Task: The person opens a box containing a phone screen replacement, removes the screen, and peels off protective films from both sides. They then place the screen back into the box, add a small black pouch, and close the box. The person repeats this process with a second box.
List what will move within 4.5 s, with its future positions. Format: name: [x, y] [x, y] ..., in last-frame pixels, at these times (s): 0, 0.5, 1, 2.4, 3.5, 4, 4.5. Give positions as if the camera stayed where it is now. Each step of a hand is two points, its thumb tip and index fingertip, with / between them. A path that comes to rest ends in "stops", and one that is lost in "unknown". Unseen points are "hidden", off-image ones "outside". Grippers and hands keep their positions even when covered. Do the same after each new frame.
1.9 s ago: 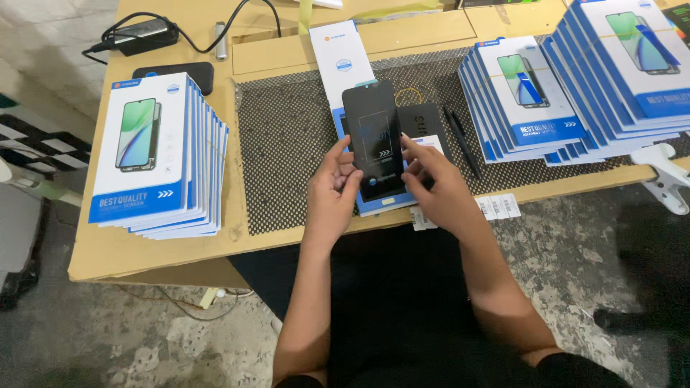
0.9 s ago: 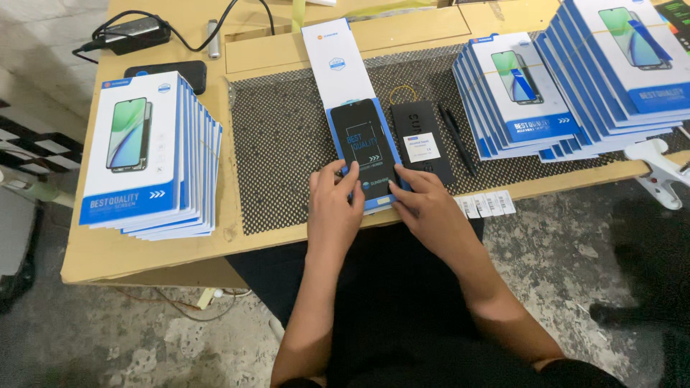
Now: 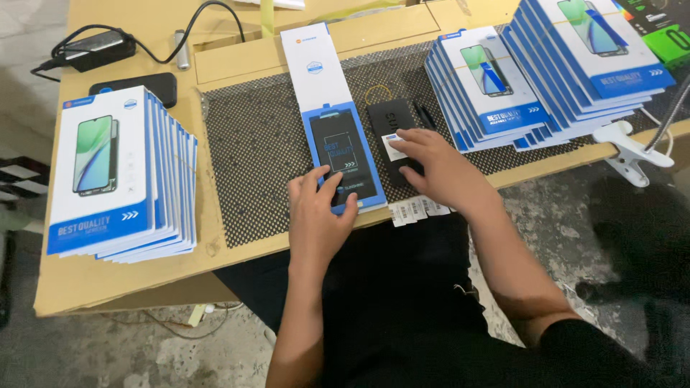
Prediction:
small white paper card: [396, 147] [407, 159] [401, 159] [343, 167] hidden hidden hidden
black Sunshine pouch: [395, 136] [395, 136] [395, 136] [388, 141] [333, 152] stops
left hand: [352, 195]/[339, 175] [355, 198]/[343, 179] [353, 198]/[342, 179] [364, 202]/[349, 181] [349, 209]/[343, 180] [344, 202]/[343, 184] [339, 200]/[346, 172]
right hand: [404, 170]/[394, 149] [409, 187]/[406, 159] [415, 170]/[404, 161] [400, 184]/[396, 163] [354, 197]/[349, 197] [367, 196]/[355, 178] [370, 163]/[357, 119]

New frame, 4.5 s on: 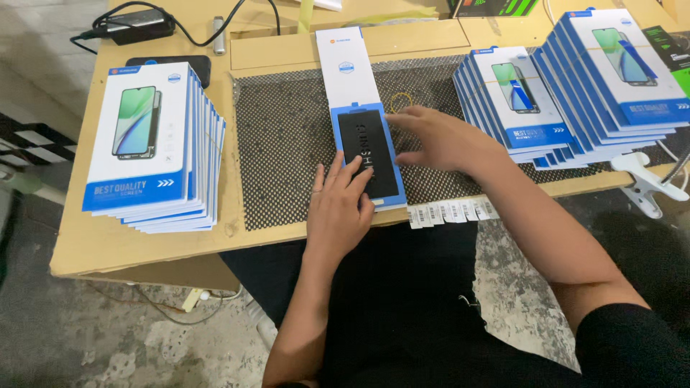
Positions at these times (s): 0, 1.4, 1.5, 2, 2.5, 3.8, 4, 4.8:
white and blue phone screen box: [367, 153] [369, 161] [368, 162] [370, 163] [370, 163] [514, 98] [523, 99] [520, 93]
black pen: [461, 138] [461, 138] [461, 138] [459, 138] [427, 147] [429, 145] [429, 145] [411, 141]
left hand: [364, 198]/[372, 171] [374, 224]/[332, 163] [368, 224]/[342, 167] [367, 219]/[359, 188] [374, 218]/[367, 187] [502, 161]/[511, 132] [515, 158]/[529, 129] [415, 180]/[432, 165]
right hand: [396, 165]/[388, 121] [402, 216]/[395, 178] [404, 219]/[394, 181] [459, 170]/[458, 148] [422, 168]/[425, 145] [537, 162]/[554, 140] [557, 156]/[567, 137] [535, 175]/[553, 152]

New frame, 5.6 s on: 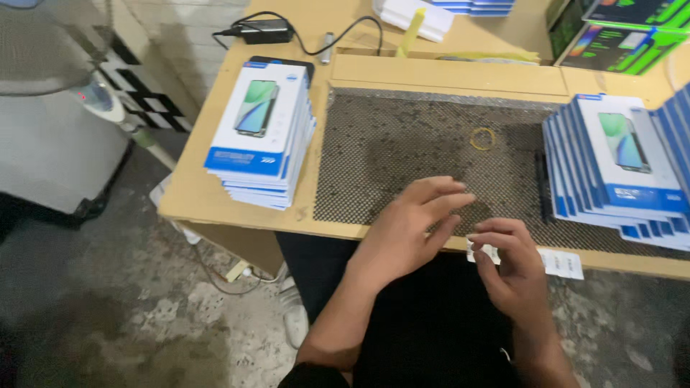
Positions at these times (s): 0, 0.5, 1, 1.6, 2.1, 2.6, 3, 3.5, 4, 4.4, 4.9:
white and blue phone screen box: [257, 116] [270, 126] [261, 129] [394, 142] [455, 172] [435, 184] [438, 187] [433, 183] [426, 178] stops
black Sunshine pouch: hidden hidden hidden hidden hidden hidden [481, 188] [481, 188] [445, 175] [453, 165] [527, 181]
left hand: [457, 218]/[473, 200] [290, 183]/[244, 160] [276, 184]/[246, 168] [419, 215]/[388, 192] [442, 223]/[456, 210] [435, 233]/[423, 209] [430, 236]/[406, 192] [428, 236]/[409, 222] [423, 232]/[410, 182] [422, 231]/[407, 176] [421, 226]/[407, 179]
right hand: [479, 248]/[472, 238] [380, 257]/[370, 252] [392, 256]/[383, 249] [435, 244]/[459, 179] [469, 228]/[468, 206] [455, 237]/[453, 211] [471, 204]/[471, 181] [450, 142]/[457, 106] [437, 141]/[434, 136] [445, 129]/[445, 121] [505, 124]/[509, 102]

